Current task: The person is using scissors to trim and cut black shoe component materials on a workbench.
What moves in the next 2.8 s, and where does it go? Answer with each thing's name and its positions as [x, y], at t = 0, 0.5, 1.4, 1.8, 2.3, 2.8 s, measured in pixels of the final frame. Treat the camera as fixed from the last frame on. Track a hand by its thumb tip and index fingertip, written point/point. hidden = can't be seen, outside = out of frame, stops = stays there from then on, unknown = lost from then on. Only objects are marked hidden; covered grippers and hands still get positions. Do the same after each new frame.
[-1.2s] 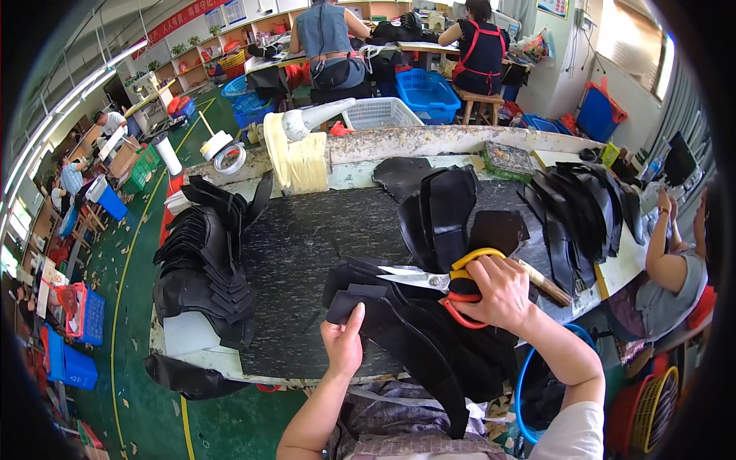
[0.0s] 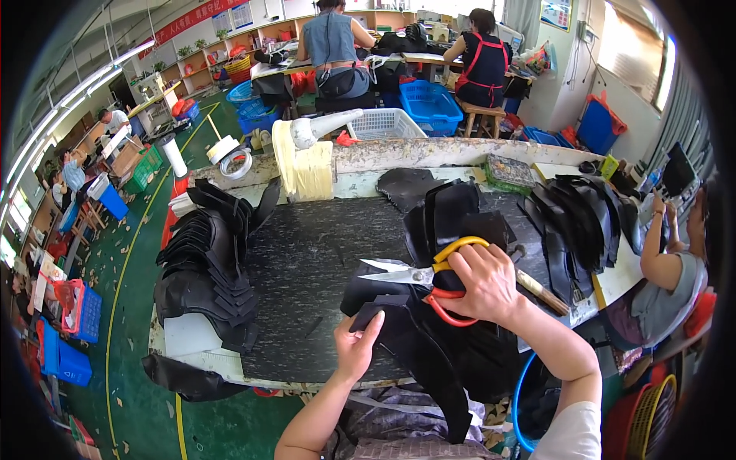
scissors with yellow and red handles: [428, 277] [432, 255] [451, 294] [456, 289] [434, 283] [416, 251]
long black shoe upper pieces: [419, 352] [419, 350] [407, 348] [404, 344] [411, 352] [412, 349]
small dark leather pieces: [484, 229] [484, 244] [491, 244] [495, 237] [477, 229] [471, 233]
left hand: [376, 312]/[378, 323] [384, 315]/[387, 317] [369, 316]/[357, 289] [365, 311]/[360, 292] [372, 315]/[372, 305] [379, 318]/[361, 287]
right hand: [435, 297]/[453, 265] [423, 291]/[441, 271] [455, 315]/[476, 287] [459, 307]/[480, 282] [439, 304]/[461, 272] [416, 287]/[424, 267]

